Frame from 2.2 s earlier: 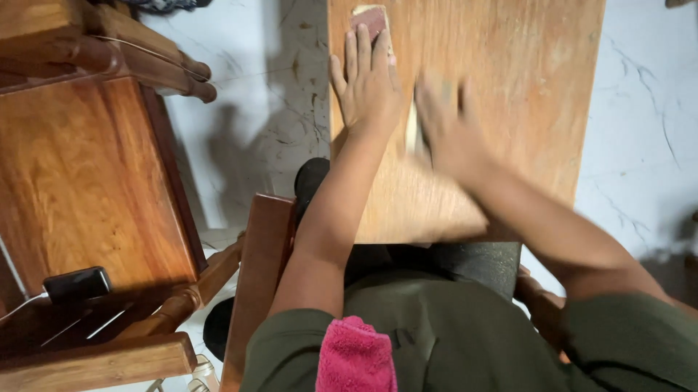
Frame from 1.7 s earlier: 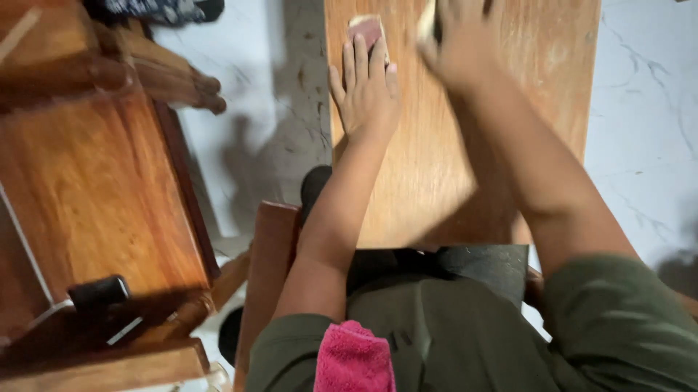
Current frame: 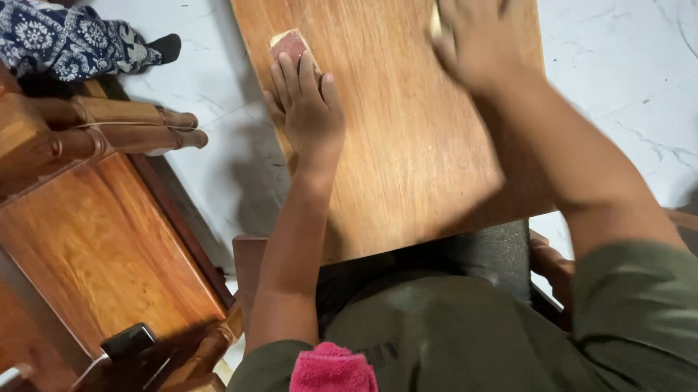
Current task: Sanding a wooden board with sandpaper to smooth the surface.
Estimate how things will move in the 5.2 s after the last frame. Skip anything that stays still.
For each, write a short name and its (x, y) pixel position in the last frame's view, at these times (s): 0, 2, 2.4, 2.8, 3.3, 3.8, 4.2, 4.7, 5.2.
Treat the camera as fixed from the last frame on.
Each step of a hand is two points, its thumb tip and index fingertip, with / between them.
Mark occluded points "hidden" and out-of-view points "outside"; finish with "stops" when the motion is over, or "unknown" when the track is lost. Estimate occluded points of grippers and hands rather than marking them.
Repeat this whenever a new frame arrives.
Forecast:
reddish-brown sandpaper piece: (294, 57) (318, 120) (293, 159) (292, 154) (291, 147) (288, 121) (288, 120) (296, 127) (332, 163)
small gray sandpaper piece: (449, 20) (402, 79) (320, 53) (326, 164) (293, 126) (234, 47) (315, 118) (412, 202) (417, 226)
left hand: (325, 78)/(306, 55) (333, 145)/(324, 120) (294, 167)/(273, 144) (292, 160)/(267, 134) (285, 151)/(256, 120) (286, 128)/(249, 106) (294, 129)/(250, 104) (301, 136)/(284, 108) (343, 175)/(323, 151)
right hand: (438, 60)/(444, 6) (445, 46)/(406, 51) (323, 84)/(314, 63) (321, 179)/(298, 148) (289, 136)/(274, 111) (240, 81)/(251, 81) (254, 68)/(253, 64) (403, 214)/(393, 180) (410, 236)/(402, 203)

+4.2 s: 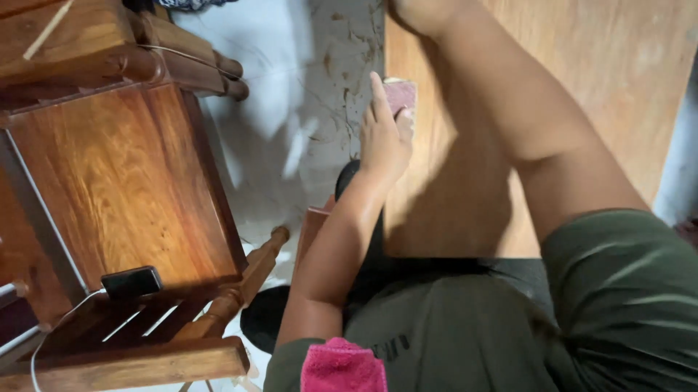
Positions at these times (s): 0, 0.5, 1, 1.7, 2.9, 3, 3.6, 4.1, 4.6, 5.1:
reddish-brown sandpaper piece: (399, 103) (407, 113) (438, 160) (456, 165) stops
small gray sandpaper piece: (458, 111) (521, 221) (516, 246) (540, 228) (601, 234) (614, 181) (669, 172) (668, 215) (631, 238) (632, 239)
left hand: (407, 114)/(371, 77) (411, 123)/(410, 91) (447, 175)/(439, 146) (561, 256)/(575, 223) (602, 260)/(629, 231) (630, 200)/(650, 175) (679, 212)/outside (671, 244)/outside (641, 276)/(664, 244) (616, 263)/(660, 252)
right hand: (403, 41)/(400, 36) (508, 230)/(507, 193) (503, 253)/(510, 219) (682, 250)/(677, 213) (679, 198)/(686, 167) (681, 200)/(688, 169) outside outside outside outside

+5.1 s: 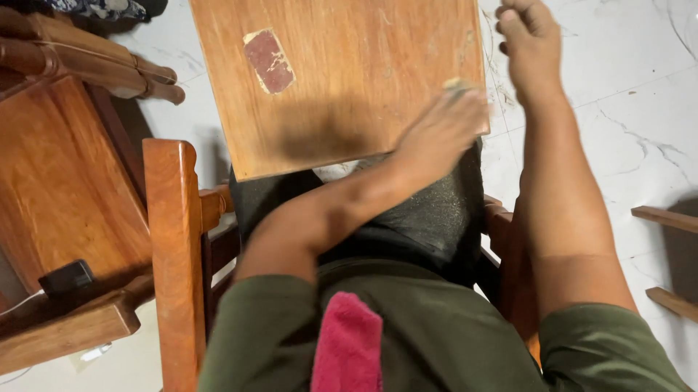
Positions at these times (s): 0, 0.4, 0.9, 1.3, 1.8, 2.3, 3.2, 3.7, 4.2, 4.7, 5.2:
small gray sandpaper piece: (460, 103) (405, 113) (349, 126) (314, 132) (328, 130) (399, 112) (422, 108) (369, 121) (480, 92) (479, 93) (436, 110)
left hand: (460, 138)/(487, 108) (427, 153)/(438, 104) (350, 134)/(364, 118) (314, 153)/(325, 130) (308, 163)/(325, 128) (375, 149)/(401, 123) (413, 147)/(431, 112) (366, 164)/(379, 117) (471, 134)/(492, 85) (479, 139)/(486, 88) (440, 134)/(460, 103)
right hand: (509, 17)/(503, 8) (509, 18)/(503, 14) (508, 26)/(504, 22) (465, 41)/(467, 15) (449, 52)/(457, 17) (458, 49)/(464, 13) (471, 48)/(471, 10) (475, 47)/(471, 13) (484, 37)/(468, 18) (482, 40)/(468, 16) (482, 42)/(471, 13)

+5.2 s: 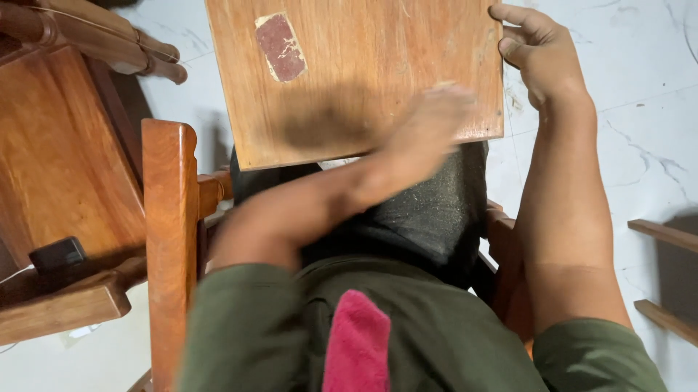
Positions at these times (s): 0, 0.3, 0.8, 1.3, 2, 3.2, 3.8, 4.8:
wooden tabletop board: (358, 52) (358, 52) (358, 52) (358, 52) (358, 52) outside outside outside
reddish-brown sandpaper piece: (280, 47) (280, 47) (280, 47) (280, 47) (243, 18) outside outside outside
small gray sandpaper piece: (447, 109) (402, 113) (337, 119) (352, 49) (320, 10) (337, 61) stops
left hand: (452, 136)/(476, 105) (409, 146)/(420, 107) (324, 139)/(308, 96) (306, 157)/(294, 108) (243, 49)/(230, 17) outside outside outside
right hand: (504, 43)/(496, 11) (500, 46)/(494, 14) (316, 155)/(303, 114) (307, 76)/(309, 36) (264, 22)/outside (478, 112)/(502, 94) (520, 97)/(526, 91) outside

